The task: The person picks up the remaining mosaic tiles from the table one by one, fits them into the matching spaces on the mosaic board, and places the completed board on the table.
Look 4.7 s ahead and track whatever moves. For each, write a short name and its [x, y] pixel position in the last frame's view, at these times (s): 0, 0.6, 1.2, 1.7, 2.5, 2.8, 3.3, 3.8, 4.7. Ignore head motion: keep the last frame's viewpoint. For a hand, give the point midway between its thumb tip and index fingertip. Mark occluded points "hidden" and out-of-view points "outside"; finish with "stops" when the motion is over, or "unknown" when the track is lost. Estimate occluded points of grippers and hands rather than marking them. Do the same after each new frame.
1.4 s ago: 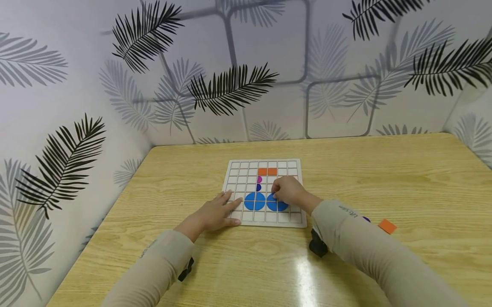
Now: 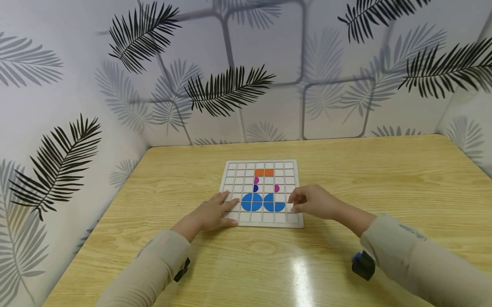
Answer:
blue quarter-circle tile: [359, 256] [359, 256] [359, 256] [359, 256] [359, 260] [360, 258] [349, 249] [331, 232] [304, 206]
right hand: [289, 202] [317, 209] [337, 231] [348, 247] [349, 250] [348, 246] [339, 236] [325, 222] [301, 199]

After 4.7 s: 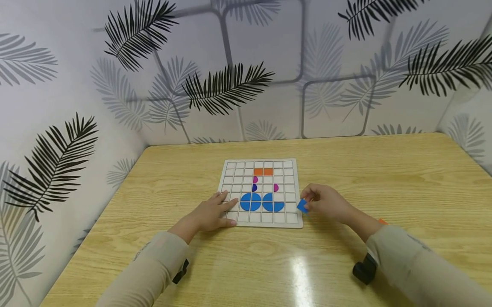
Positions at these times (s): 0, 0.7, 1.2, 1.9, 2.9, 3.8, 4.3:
blue quarter-circle tile: [303, 206] [286, 197] [280, 194] stops
right hand: [300, 199] [283, 189] [277, 187] [275, 189] [276, 192] [295, 191] [317, 191]

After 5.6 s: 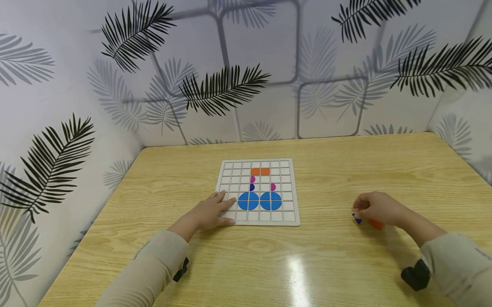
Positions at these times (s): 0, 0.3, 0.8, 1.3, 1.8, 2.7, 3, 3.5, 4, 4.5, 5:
dark blue semicircle tile: [357, 219] [356, 217] [354, 218] [354, 219] [356, 219] [336, 209] [325, 206] [307, 194] [292, 185] [285, 179] [275, 173]
right hand: [345, 209] [346, 212] [347, 214] [347, 213] [350, 216] [331, 206] [321, 202] [305, 191] [290, 182] [282, 174] [274, 170]

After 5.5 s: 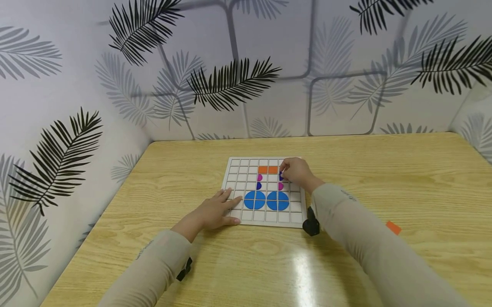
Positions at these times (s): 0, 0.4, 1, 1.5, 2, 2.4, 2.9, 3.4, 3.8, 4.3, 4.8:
right hand: [281, 172] [280, 174] [279, 175] [281, 175] [283, 174] [290, 177] [306, 185] [332, 191] [355, 200] [379, 209] [380, 220]

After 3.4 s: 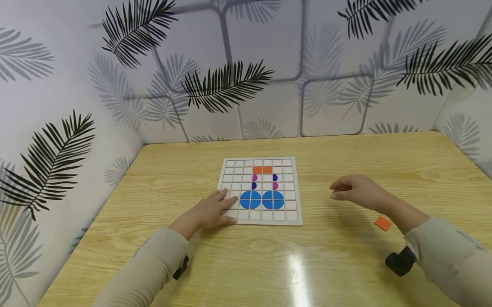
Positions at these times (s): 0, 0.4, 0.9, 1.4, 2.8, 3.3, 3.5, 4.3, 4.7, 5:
orange square tile: [383, 223] [383, 223] [383, 223] [382, 222] [359, 209] [336, 199] [328, 194] [298, 175] [290, 171] [285, 169]
right hand: [324, 189] [346, 197] [369, 205] [371, 216] [352, 201] [331, 193] [324, 188] [297, 171] [289, 167] [284, 166]

